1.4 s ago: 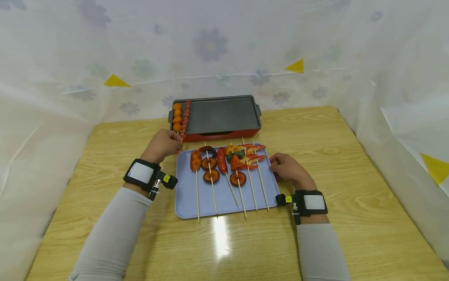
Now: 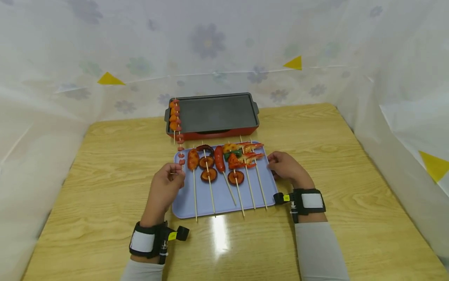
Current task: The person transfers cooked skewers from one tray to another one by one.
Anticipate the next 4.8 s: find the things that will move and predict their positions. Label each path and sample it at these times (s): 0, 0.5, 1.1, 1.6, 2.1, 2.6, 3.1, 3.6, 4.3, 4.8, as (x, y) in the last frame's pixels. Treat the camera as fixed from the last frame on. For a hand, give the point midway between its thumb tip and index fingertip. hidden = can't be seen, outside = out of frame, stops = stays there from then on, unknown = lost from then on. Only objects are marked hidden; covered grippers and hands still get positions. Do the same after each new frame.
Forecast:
skewer of small red meat pieces: (180, 134) (181, 142) (178, 159) (182, 173) (184, 176) stops
left hand: (185, 171) (186, 180) (178, 197) (178, 208) (183, 212) (188, 211) (180, 195) (187, 185) (181, 161) (175, 142)

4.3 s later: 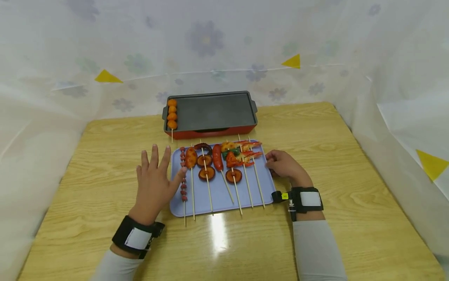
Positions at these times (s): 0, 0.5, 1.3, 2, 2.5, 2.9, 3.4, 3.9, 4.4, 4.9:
skewer of four orange balls: (172, 114) (172, 114) (172, 114) (175, 114) (173, 114) (174, 114) (173, 113) (172, 111) (168, 110) (163, 107)
left hand: (179, 159) (172, 140) (171, 135) (175, 133) (175, 134) (174, 134) (175, 134) (175, 134) (173, 133) (170, 134)

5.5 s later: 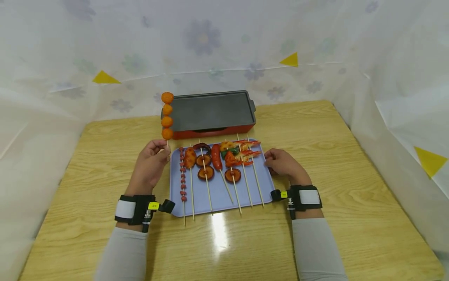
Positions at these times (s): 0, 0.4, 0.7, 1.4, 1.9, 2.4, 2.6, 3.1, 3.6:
skewer of four orange balls: (167, 117) (169, 127) (171, 133) (182, 147) (171, 147) (170, 161) (172, 163) (175, 168) (175, 169)
left hand: (171, 146) (172, 158) (174, 163) (173, 177) (171, 183) (171, 191) (174, 191) (176, 195) (176, 196)

